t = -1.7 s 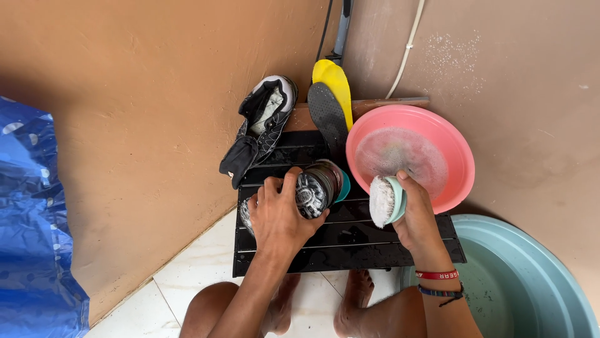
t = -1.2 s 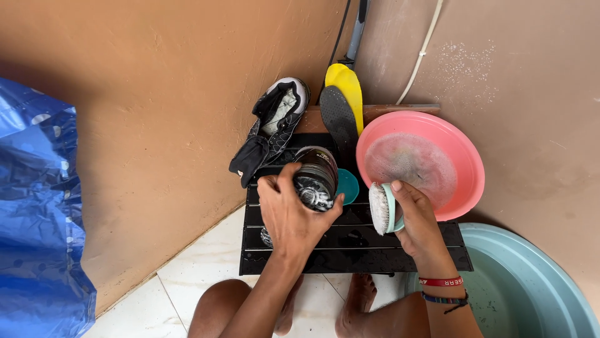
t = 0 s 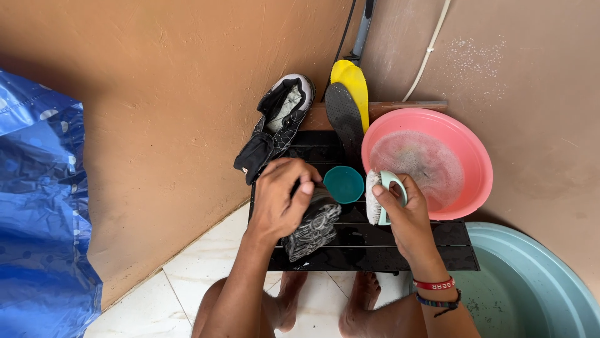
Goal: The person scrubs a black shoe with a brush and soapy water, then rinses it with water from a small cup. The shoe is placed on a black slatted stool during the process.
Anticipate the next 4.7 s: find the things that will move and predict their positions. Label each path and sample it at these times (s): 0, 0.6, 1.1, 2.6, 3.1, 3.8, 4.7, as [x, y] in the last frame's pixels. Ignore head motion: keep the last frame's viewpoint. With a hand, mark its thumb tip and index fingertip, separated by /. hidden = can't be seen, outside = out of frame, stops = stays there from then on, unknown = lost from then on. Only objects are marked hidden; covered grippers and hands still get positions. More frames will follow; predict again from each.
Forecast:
black shoe with grey collar: [307, 218] [306, 215] [301, 215] [304, 202] [304, 213] [308, 210] [322, 202]
mint green scrub brush: [382, 197] [343, 200] [323, 225] [307, 236] [348, 189] [376, 183] [376, 189]
left hand: [312, 186]/[306, 193] [297, 164]/[322, 180] [293, 167]/[321, 186] [289, 158]/[321, 177] [296, 157]/[321, 171] [303, 173]/[315, 156] [332, 215]/[334, 163]
right hand: [376, 186]/[383, 185] [321, 210]/[348, 186] [301, 234]/[326, 211] [288, 246]/[310, 227] [331, 192]/[349, 181] [375, 169]/[380, 174] [375, 176]/[379, 176]

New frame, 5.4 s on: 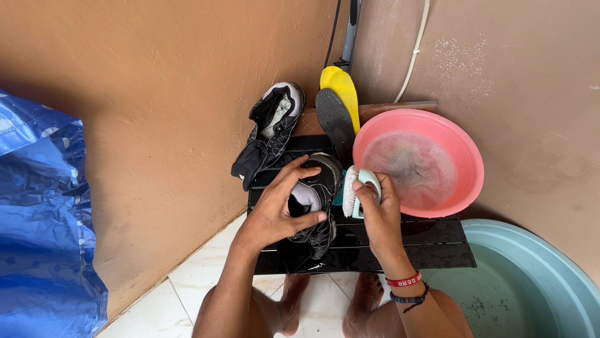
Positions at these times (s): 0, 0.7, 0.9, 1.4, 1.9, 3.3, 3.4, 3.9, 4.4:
black shoe with grey collar: [314, 203] [316, 203] [316, 203] [314, 203] [304, 207] [301, 209] [303, 212] stops
mint green scrub brush: [359, 192] [348, 196] [352, 205] [361, 208] [334, 195] [346, 200] [389, 167] [400, 181] [412, 174]
left hand: [324, 220]/[321, 171] [316, 181]/[319, 160] [316, 181]/[319, 161] [312, 180]/[313, 161] [305, 187]/[309, 163] [294, 182]/[303, 162] [295, 186]/[303, 164] [316, 203]/[308, 174] [308, 205]/[303, 174]
right hand: [358, 181]/[363, 179] [352, 186]/[355, 185] [366, 179]/[347, 182] [379, 181]/[349, 191] [319, 209]/[337, 187] [333, 211]/[348, 192] [380, 162]/[395, 157] [391, 188]/[402, 178] [402, 171]/[416, 169]

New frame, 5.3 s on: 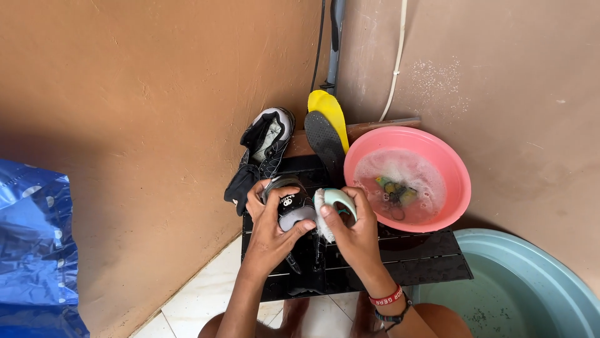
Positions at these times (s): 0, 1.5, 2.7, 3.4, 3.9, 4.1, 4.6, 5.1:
black shoe with grey collar: [298, 223] [301, 226] [309, 228] [310, 229] [303, 225] [300, 224] [299, 224] [304, 226]
mint green scrub brush: [332, 211] [333, 213] [348, 204] [348, 203] [335, 221] [338, 209] [333, 222] [334, 221]
left hand: [320, 222]/[298, 189] [321, 225]/[304, 192] [329, 240]/[314, 200] [333, 244]/[317, 202] [318, 227]/[302, 194] [318, 223]/[295, 186] [315, 215]/[292, 184] [323, 231]/[313, 197]
right hand: [328, 206]/[336, 193] [320, 223]/[328, 198] [332, 214]/[351, 190] [331, 210]/[352, 195] [326, 238]/[341, 221] [326, 216]/[344, 216] [326, 234]/[341, 226] [325, 236]/[338, 218]

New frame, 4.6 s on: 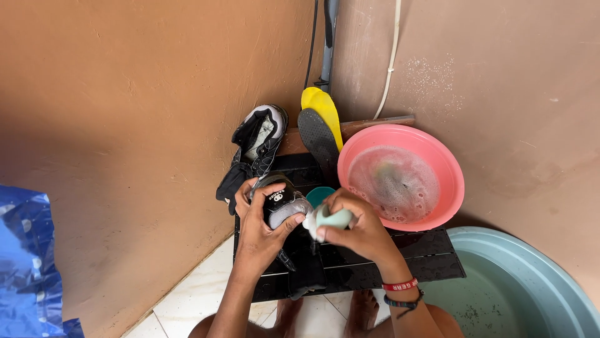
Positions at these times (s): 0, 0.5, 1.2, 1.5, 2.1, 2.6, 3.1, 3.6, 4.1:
black shoe with grey collar: [291, 223] [296, 225] [298, 226] [296, 225] [297, 226] [294, 226] [303, 228] [297, 233] [308, 236]
mint green scrub brush: [326, 221] [327, 220] [332, 211] [328, 208] [326, 211] [315, 217] [336, 201] [321, 229] [342, 193]
left hand: [307, 214]/[284, 182] [315, 231]/[305, 196] [323, 235]/[309, 197] [320, 230]/[302, 193] [318, 231]/[308, 197] [298, 232]/[303, 194] [329, 234]/[314, 199] [314, 245]/[292, 178] [327, 251]/[293, 180]
right hand: [318, 234]/[333, 225] [317, 236]/[330, 217] [314, 223]/[328, 207] [311, 219]/[326, 205] [310, 227]/[323, 206] [300, 233]/[315, 214] [316, 206]/[331, 196] [303, 254]/[316, 237] [321, 200]/[336, 196]

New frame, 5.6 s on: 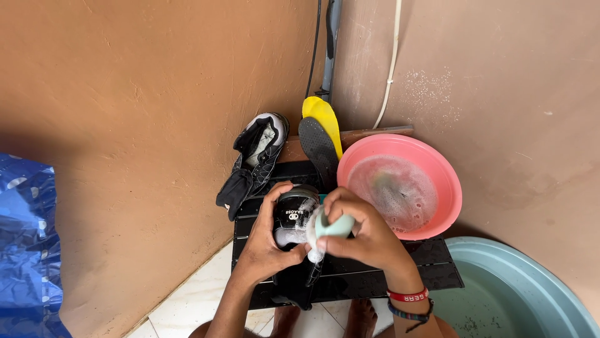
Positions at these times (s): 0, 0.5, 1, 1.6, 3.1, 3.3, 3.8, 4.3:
black shoe with grey collar: [297, 237] [307, 232] [304, 245] [304, 253] [307, 244] [314, 245] [311, 259] [302, 264]
mint green scrub brush: [328, 228] [339, 204] [335, 244] [329, 233] [374, 199] [352, 213] [341, 239] [324, 229]
left hand: [307, 245]/[292, 186] [321, 243]/[303, 192] [325, 259]/[304, 191] [330, 275]/[308, 192] [320, 260]/[296, 189] [335, 271]/[305, 192] [305, 224]/[316, 215] [296, 223]/[303, 223]
right hand: [318, 246]/[330, 232] [323, 210]/[339, 206] [321, 268]/[337, 250] [310, 248]/[327, 234] [356, 193]/[368, 191] [336, 216]/[344, 211] [319, 254]/[335, 240] [303, 235]/[322, 229]

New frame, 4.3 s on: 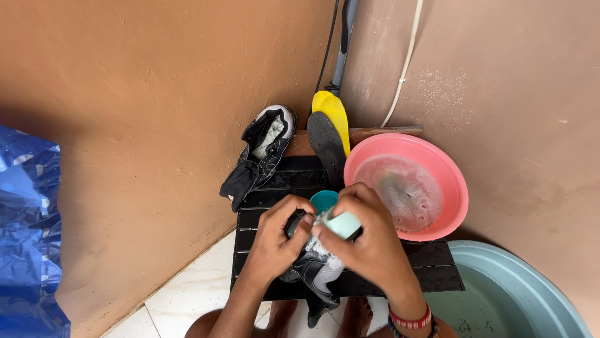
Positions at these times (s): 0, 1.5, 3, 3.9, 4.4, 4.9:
black shoe with grey collar: [311, 260] [308, 256] [294, 251] [299, 248] [308, 244] [312, 245]
mint green scrub brush: [337, 226] [338, 236] [314, 250] [317, 234] [325, 223] [333, 229]
left hand: [307, 218]/[314, 219] [298, 206]/[308, 211] [291, 199]/[299, 204] [296, 200]/[305, 203] [294, 202]/[304, 199] [300, 204]/[311, 204]
right hand: [314, 231]/[333, 225] [316, 259]/[336, 242] [289, 276]/[309, 258] [295, 260]/[309, 246] [298, 243]/[321, 235] [311, 245]/[336, 244]

